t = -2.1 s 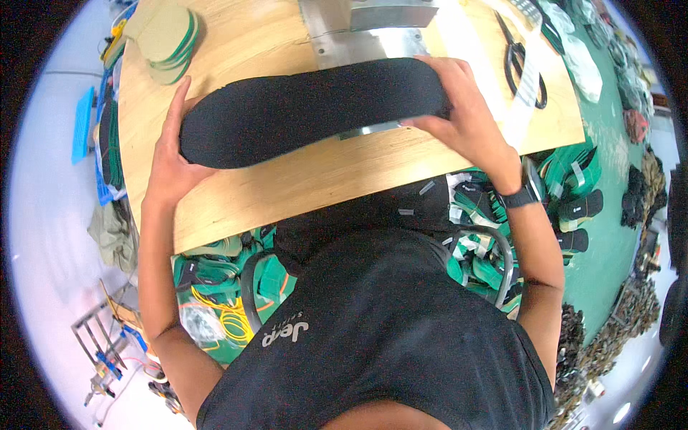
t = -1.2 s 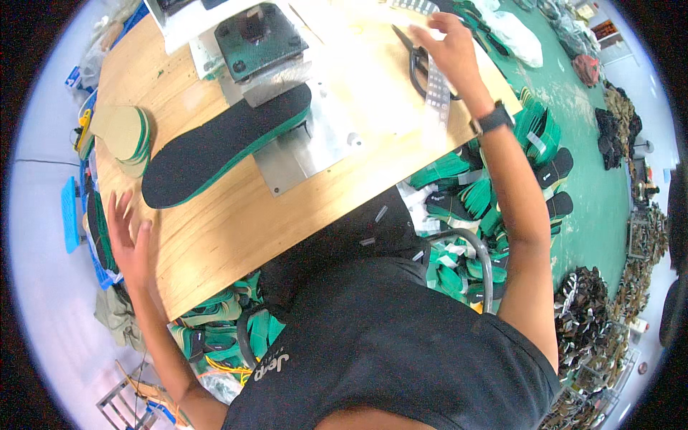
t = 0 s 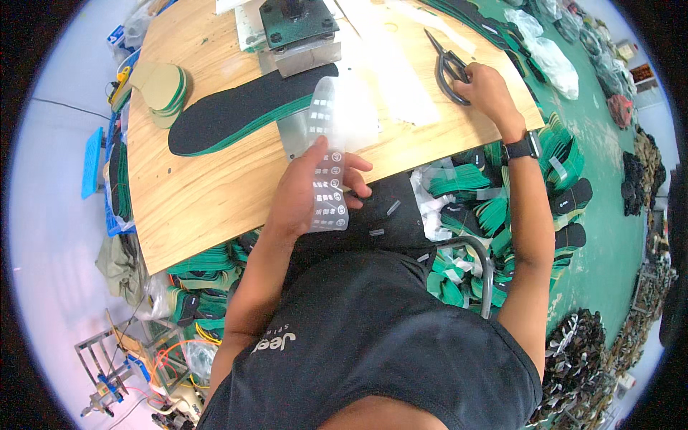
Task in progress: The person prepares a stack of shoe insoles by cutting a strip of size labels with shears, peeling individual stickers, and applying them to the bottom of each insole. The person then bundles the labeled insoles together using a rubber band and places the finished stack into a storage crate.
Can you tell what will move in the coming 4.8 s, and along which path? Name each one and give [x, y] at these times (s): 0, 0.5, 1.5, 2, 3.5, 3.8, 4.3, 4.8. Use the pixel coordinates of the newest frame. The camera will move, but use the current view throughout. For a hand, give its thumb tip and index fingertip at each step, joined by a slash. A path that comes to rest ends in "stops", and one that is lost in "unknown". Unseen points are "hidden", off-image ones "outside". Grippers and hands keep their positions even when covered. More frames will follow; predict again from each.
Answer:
clear strip of white labels: [327, 161] [370, 171] [354, 182] [353, 178] [357, 210] [377, 162] [350, 178] [345, 147]
black shears: [448, 64] [467, 147] [408, 161] [413, 167] [406, 232] [480, 138] [452, 63] [452, 63]
left hand: [316, 134]/[363, 164] [375, 165]/[394, 169] [353, 205]/[357, 199] [351, 189]/[362, 190] [370, 213]/[368, 216] [375, 184]/[374, 177] [340, 179]/[362, 164] [263, 112]/[248, 68]
right hand: [457, 80]/[470, 80] [458, 173]/[456, 140] [369, 181]/[394, 145] [374, 190]/[403, 150] [402, 272]/[400, 234] [459, 151]/[480, 126] [394, 156]/[397, 107] [347, 130]/[340, 148]

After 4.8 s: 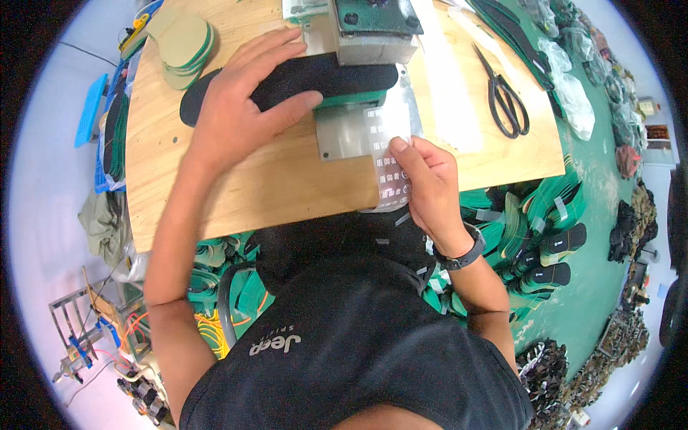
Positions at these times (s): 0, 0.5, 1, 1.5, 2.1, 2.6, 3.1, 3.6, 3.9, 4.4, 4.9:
clear strip of white labels: [389, 159] [378, 136] [376, 135] [374, 143] [375, 142] [406, 158] [395, 162] [379, 137] [376, 145] [379, 143] [392, 138]
left hand: [307, 98]/[300, 42] [312, 108]/[308, 56] [312, 105]/[309, 54] [318, 104]/[309, 56] [310, 102]/[307, 72] [268, 72]/[280, 52] [273, 69]/[292, 46] [267, 69]/[285, 52] [265, 75]/[280, 62] [311, 92]/[317, 50] [275, 63]/[288, 43]
right hand: [396, 142]/[383, 158] [376, 90]/[370, 106] [378, 90]/[369, 107] [376, 86]/[367, 103] [382, 90]/[371, 106] [428, 97]/[413, 104] [428, 97]/[414, 103] [383, 93]/[375, 112] [382, 97]/[374, 114] [385, 92]/[373, 107] [405, 90]/[395, 101]

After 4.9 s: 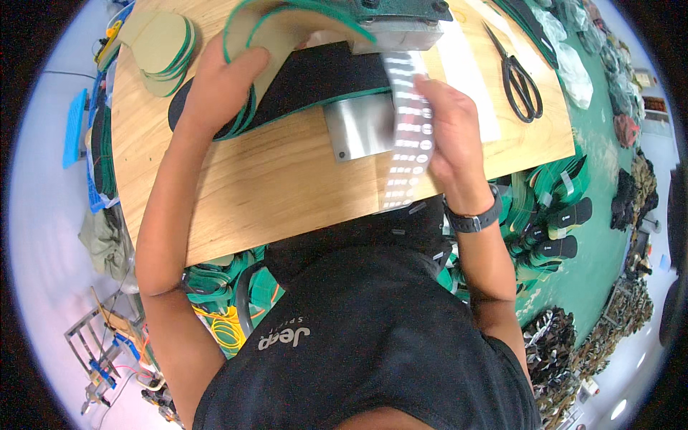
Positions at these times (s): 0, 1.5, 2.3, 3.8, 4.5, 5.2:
stack of black and green insoles: [288, 81] [294, 72] [286, 80] [278, 85] [296, 82] [274, 85]
clear strip of white labels: [411, 131] [419, 147] [391, 135] [396, 133] [391, 140] [386, 136]
left hand: [272, 56]/[284, 31] [313, 88]/[307, 46] [260, 59]/[268, 42] [253, 63]/[253, 47] [315, 107]/[305, 39] [259, 59]/[258, 46]
right hand: [423, 78]/[411, 90] [444, 95]/[427, 104] [392, 80]/[387, 101] [395, 89]/[388, 106] [416, 78]/[394, 105] [400, 92]/[389, 102]

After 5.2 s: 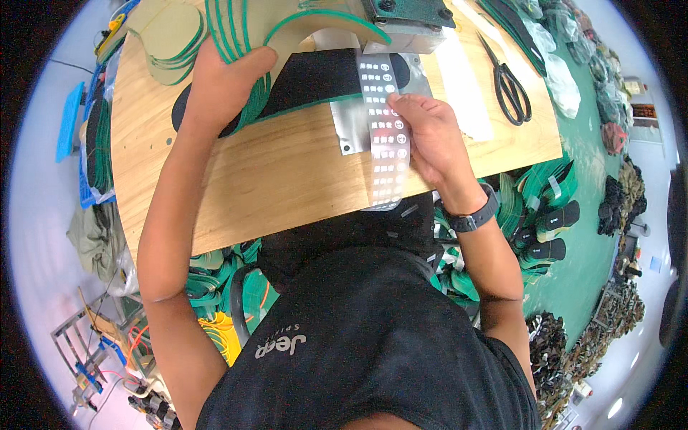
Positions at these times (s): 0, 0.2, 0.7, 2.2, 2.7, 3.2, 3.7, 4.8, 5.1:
stack of black and green insoles: [285, 77] [284, 79] [291, 82] [290, 78] [302, 66] [281, 76] [282, 75] [294, 73] [307, 71]
clear strip of white labels: [387, 133] [397, 133] [391, 139] [386, 138] [415, 136] [396, 129] [396, 133] [386, 135] [387, 139]
left hand: [274, 51]/[273, 39] [271, 55]/[271, 43] [279, 62]/[275, 42] [274, 63]/[259, 38] [313, 92]/[300, 56] [255, 50]/[256, 42] [262, 54]/[257, 48] [278, 69]/[268, 28] [308, 97]/[310, 22]
right hand: [402, 92]/[391, 101] [403, 96]/[394, 110] [398, 99]/[388, 115] [398, 100]/[402, 124] [436, 96]/[425, 105] [414, 87]/[403, 96] [412, 86]/[400, 98] [397, 89]/[397, 116] [398, 89]/[394, 113]

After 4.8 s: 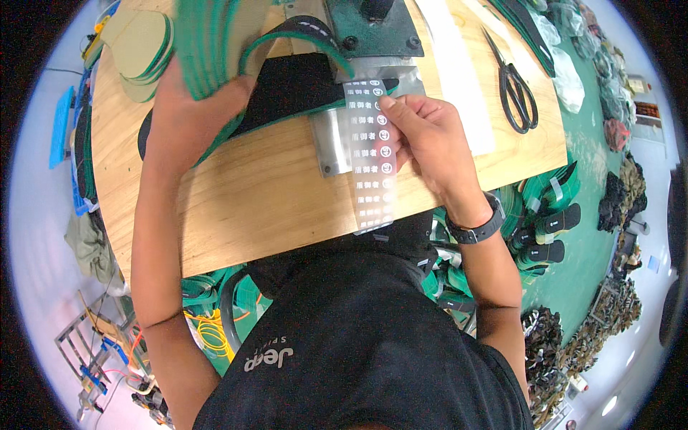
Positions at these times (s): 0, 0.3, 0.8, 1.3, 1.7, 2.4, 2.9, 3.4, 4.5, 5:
stack of black and green insoles: [263, 86] [280, 81] [244, 87] [238, 90] [244, 93] [264, 78] [223, 97] [225, 97] [228, 93] [226, 91]
clear strip of white labels: [372, 150] [374, 154] [373, 142] [377, 140] [370, 151] [398, 147] [375, 140] [374, 152] [380, 141] [375, 140]
left hand: [245, 84]/[232, 36] [283, 111]/[280, 23] [233, 77]/[227, 53] [210, 73]/[206, 65] [216, 86]/[204, 63] [262, 101]/[257, 30] [205, 76]/[201, 67] [202, 81]/[193, 70] [213, 73]/[197, 28] [205, 74]/[195, 63]
right hand: [386, 96]/[385, 128] [386, 97]/[382, 125] [388, 91]/[384, 112] [381, 94]/[383, 122] [381, 98]/[384, 131] [426, 105]/[415, 120] [380, 98]/[388, 125] [379, 100]/[386, 130] [394, 90]/[395, 116] [378, 92]/[388, 120]

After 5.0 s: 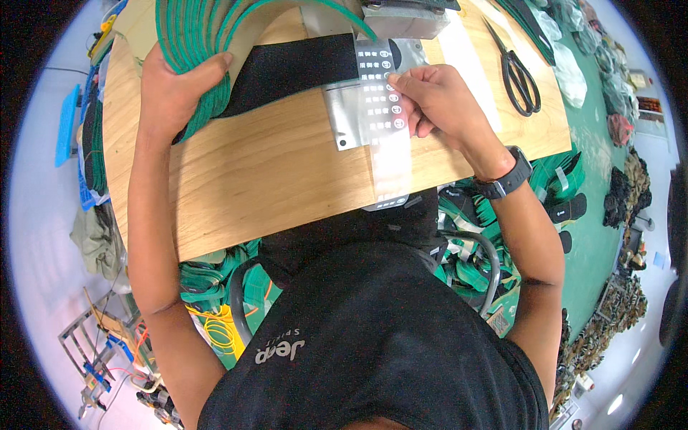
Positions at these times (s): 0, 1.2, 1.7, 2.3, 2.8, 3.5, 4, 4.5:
stack of black and green insoles: [245, 71] [238, 77] [252, 89] [241, 178] [212, 190] [574, 92] [562, 71] [608, 109]
clear strip of white labels: [387, 123] [400, 137] [492, 77] stops
stack of tan and green insoles: [136, 30] [136, 30] [136, 30] [136, 30] [136, 30] [151, 30] [141, 41] [90, 72]
left hand: [225, 54]/[215, 44] [224, 78]/[215, 52] [207, 108]/[208, 44] [196, 211]/[178, 137] [189, 217]/[111, 156] [124, 34]/[127, 41] [151, 23]/[148, 29] [91, 79]/[89, 69]
right hand: [390, 75]/[400, 101] [403, 85]/[404, 101] [544, 9]/[534, 7] [277, 169]/[254, 122] [243, 193]/[232, 141] [564, 95]/[584, 108] [566, 63]/[560, 70] [486, 139]/[516, 107]

